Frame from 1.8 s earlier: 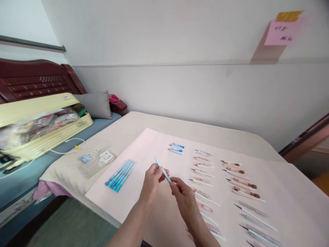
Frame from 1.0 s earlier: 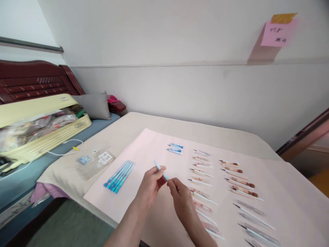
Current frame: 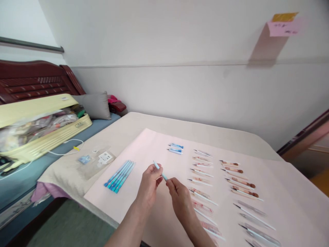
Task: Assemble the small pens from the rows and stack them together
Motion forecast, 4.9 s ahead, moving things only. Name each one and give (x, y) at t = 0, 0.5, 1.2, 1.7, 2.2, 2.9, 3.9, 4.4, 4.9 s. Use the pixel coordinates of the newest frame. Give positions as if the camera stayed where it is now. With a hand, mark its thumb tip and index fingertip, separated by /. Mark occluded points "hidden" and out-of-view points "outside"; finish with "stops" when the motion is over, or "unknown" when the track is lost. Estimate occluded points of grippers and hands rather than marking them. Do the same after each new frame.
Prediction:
light turquoise pen: (164, 176) (164, 177) (168, 178) (167, 180) (167, 182) hidden (127, 178) stops
pale blue pen front barrel: (175, 152) (175, 152) (175, 152) (175, 152) (175, 152) (175, 152) (175, 152) (175, 152) (170, 162)
white pen refill with black tip: (170, 150) (170, 150) (170, 150) (170, 150) (170, 150) (170, 150) (170, 150) (170, 150) (166, 157)
left hand: (162, 168)/(161, 166) (162, 168)/(161, 166) (167, 169)/(165, 163) (164, 169)/(164, 165) (161, 167)/(162, 161) (135, 166)/(135, 162) (152, 166)/(153, 169) (152, 163)/(153, 167) (153, 162)/(152, 163)
right hand: (169, 180)/(168, 190) (168, 179)/(167, 189) (170, 180)/(169, 188) (169, 181)/(167, 190) (172, 177)/(165, 186) (173, 180)/(170, 184) (178, 177)/(177, 180) (181, 155)/(180, 153) (174, 164)/(173, 164)

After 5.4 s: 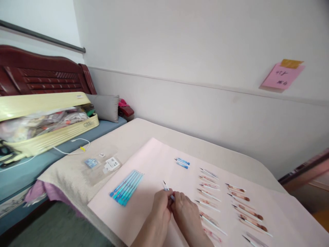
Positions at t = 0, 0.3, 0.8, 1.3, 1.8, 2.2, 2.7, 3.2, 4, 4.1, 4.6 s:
pale blue pen front barrel: (168, 190) (169, 191) (174, 200) (165, 191) (163, 189) (170, 195) (163, 193) (162, 186) (171, 193) (172, 193) (158, 187)
blue pen rear barrel: (182, 165) (182, 165) (182, 165) (182, 165) (182, 165) (182, 165) (182, 165) (182, 165) (184, 201) (183, 203) (170, 215)
white pen refill with black tip: (165, 185) (163, 183) (179, 202) (188, 197) (185, 200) (181, 203) (170, 204) (166, 205) (173, 214) (173, 214) (163, 202)
left hand: (174, 190)/(171, 191) (168, 185)/(166, 185) (176, 193)/(174, 191) (168, 185)/(166, 185) (165, 183)/(163, 182) (171, 187)/(168, 187) (163, 184)/(165, 185) (162, 178)/(165, 180) (173, 187)/(176, 190) (173, 187)/(175, 190) (162, 180)/(163, 182)
right hand: (178, 201)/(175, 200) (184, 205)/(179, 203) (187, 204)/(179, 202) (198, 204)/(195, 202) (196, 208)/(192, 205) (186, 206)/(182, 211) (177, 212)/(172, 214) (187, 170)/(184, 168) (186, 206)/(183, 208) (186, 208)/(183, 209) (181, 220)/(178, 227)

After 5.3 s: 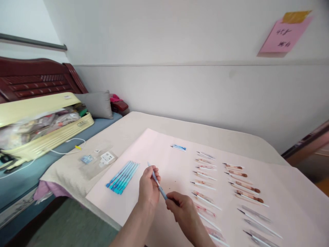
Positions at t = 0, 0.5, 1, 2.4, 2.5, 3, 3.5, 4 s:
pale blue pen front barrel: (153, 174) (160, 175) (161, 171) (159, 171) (160, 171) (161, 171) (155, 169) (157, 170)
blue pen rear barrel: (164, 196) (170, 192) (172, 187) (170, 187) (170, 187) (170, 188) (163, 187) (161, 191)
left hand: (154, 167)/(156, 168) (161, 170)/(164, 173) (162, 168)/(165, 169) (164, 169)/(163, 166) (164, 169)/(162, 165) (165, 169)/(161, 164) (157, 166)/(155, 162) (159, 167)/(158, 164)
right hand: (170, 200)/(167, 206) (174, 195)/(171, 199) (174, 190)/(170, 189) (172, 189)/(169, 196) (172, 189)/(169, 197) (171, 190)/(166, 195) (166, 195)/(163, 190) (162, 208)/(158, 195)

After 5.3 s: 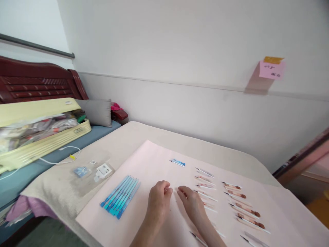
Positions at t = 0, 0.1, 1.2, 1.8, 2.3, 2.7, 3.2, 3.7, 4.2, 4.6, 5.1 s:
pale blue pen front barrel: (179, 161) (179, 161) (170, 190) (171, 196) (161, 192) (156, 191) (150, 187) (153, 188) (154, 184) (154, 192) (152, 190)
blue pen rear barrel: (181, 164) (181, 164) (171, 190) (173, 192) (169, 191) stops
white pen refill with black tip: (176, 163) (176, 163) (166, 180) (169, 182) (168, 180) (164, 173) (161, 201) (159, 197) (158, 201) (158, 205) (155, 205)
left hand: (169, 188)/(171, 186) (169, 186)/(172, 186) (161, 179)/(163, 180) (153, 182)/(153, 183) (160, 188)/(159, 189) (154, 182)/(154, 182) (148, 180)/(146, 180) (150, 179)/(149, 180) (158, 182)/(158, 183) (154, 184)/(154, 184) (152, 183)/(152, 183)
right hand: (181, 190)/(178, 190) (182, 179)/(179, 180) (175, 194)/(170, 191) (179, 194)/(176, 192) (166, 192)/(165, 197) (168, 175)/(167, 177) (168, 205)/(170, 212) (166, 201)/(168, 207) (157, 191)/(161, 179) (169, 174)/(168, 171) (168, 165)/(168, 164)

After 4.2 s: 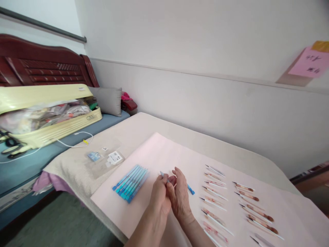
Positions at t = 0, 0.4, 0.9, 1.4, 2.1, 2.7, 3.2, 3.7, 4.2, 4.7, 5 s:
pale blue pen front barrel: (164, 176) (163, 184) (162, 181) (161, 176) (160, 177) (165, 182) (167, 183) (155, 181) (158, 182) (165, 184) (168, 184)
blue pen rear barrel: (191, 189) (191, 189) (191, 189) (187, 186) (185, 184) (191, 199) (203, 203) (198, 209) (189, 213) (199, 211) (203, 213)
white pen refill with black tip: (170, 194) (169, 197) (166, 197) (167, 199) (167, 199) (176, 210) (178, 213) (167, 197) (170, 197) hidden hidden
left hand: (169, 175)/(169, 176) (164, 176)/(165, 176) (163, 175)/(163, 175) (169, 173)/(167, 174) (169, 173)/(167, 175) (177, 184)/(174, 184) (180, 187)/(176, 186) (158, 171)/(163, 176) (158, 170)/(163, 177) (164, 173)/(169, 180) (167, 174)/(171, 182)
right hand: (168, 183)/(172, 172) (180, 168)/(178, 165) (177, 159)/(177, 158) (171, 172)/(169, 174) (191, 188)/(189, 189) (189, 202)/(187, 207) (194, 202)/(191, 208) (189, 208)/(186, 213) (183, 212)/(179, 219) (189, 208)/(184, 214) (188, 206)/(180, 208)

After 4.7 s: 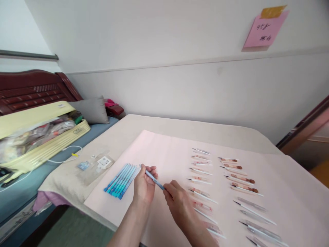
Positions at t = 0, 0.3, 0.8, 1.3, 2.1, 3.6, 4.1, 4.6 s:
pale blue pen front barrel: (149, 174) (151, 174) (154, 173) (155, 172) (153, 171) (157, 168) (149, 169) (138, 171)
blue pen rear barrel: (161, 187) (162, 187) (165, 187) (164, 183) (164, 184) (169, 187) (144, 194) hidden
left hand: (145, 165)/(148, 170) (147, 165)/(151, 171) (150, 164)/(157, 169) (153, 166)/(153, 167) (154, 167)/(152, 164) (163, 171)/(163, 171) (150, 174)/(150, 173) (134, 176)/(135, 176)
right hand: (167, 189)/(164, 195) (167, 188)/(162, 191) (165, 183)/(161, 191) (167, 185)/(164, 191) (166, 184)/(164, 192) (176, 178)/(169, 176) (176, 178)/(170, 179) (181, 176)/(175, 177)

